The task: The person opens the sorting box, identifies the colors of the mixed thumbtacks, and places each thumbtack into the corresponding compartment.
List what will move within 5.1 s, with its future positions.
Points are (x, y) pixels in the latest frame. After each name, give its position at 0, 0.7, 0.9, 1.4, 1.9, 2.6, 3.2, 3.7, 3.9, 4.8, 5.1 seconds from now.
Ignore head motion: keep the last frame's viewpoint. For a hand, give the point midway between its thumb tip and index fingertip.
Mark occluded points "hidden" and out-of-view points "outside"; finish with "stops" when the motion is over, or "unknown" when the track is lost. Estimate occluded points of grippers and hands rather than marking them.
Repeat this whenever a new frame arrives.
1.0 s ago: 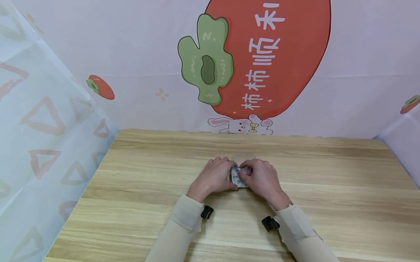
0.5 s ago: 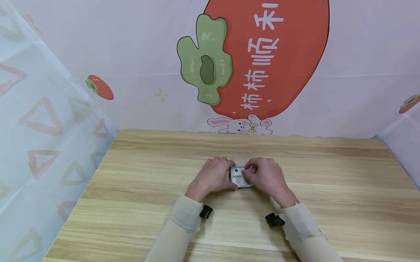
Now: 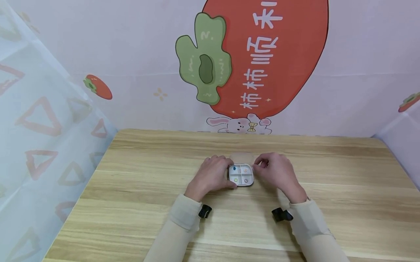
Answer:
blue thumbtack: hidden (258, 170) hidden hidden hidden hidden hidden hidden hidden (252, 165) (251, 165)

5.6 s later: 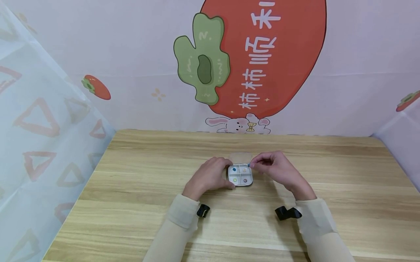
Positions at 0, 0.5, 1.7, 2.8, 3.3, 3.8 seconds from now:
blue thumbtack: (249, 165) (247, 166) (239, 165) (236, 168) stops
right hand: (249, 167) (247, 168) (239, 167) (235, 170) stops

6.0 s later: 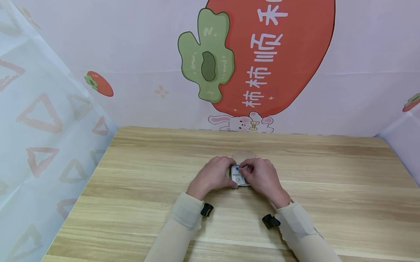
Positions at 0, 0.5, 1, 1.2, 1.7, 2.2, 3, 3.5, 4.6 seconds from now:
right hand: (237, 170) (237, 170) (236, 170) (236, 170) (237, 170) (237, 169) (243, 168) (250, 166) (255, 164)

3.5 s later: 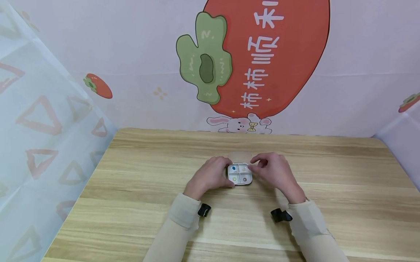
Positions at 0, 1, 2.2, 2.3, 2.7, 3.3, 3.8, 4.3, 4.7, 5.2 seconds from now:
yellow thumbtack: hidden hidden (260, 171) (260, 171) hidden hidden hidden hidden hidden (254, 163)
right hand: (248, 167) (253, 165) (259, 168) (260, 169) (260, 171) (259, 173) (259, 174) (259, 171) (257, 168) (254, 165)

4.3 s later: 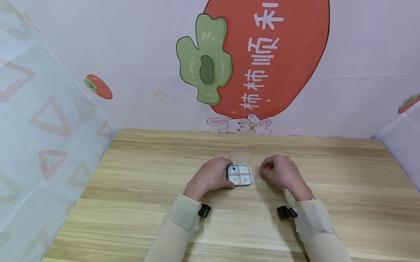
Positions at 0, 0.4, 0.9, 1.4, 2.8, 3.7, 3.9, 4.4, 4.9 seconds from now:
yellow thumbtack: hidden hidden (254, 164) (252, 164) (249, 164) (249, 164) (248, 165) (243, 167) (239, 170)
right hand: (259, 172) (257, 169) (254, 165) (251, 166) (248, 166) (248, 164) (247, 165) (242, 169) (238, 172)

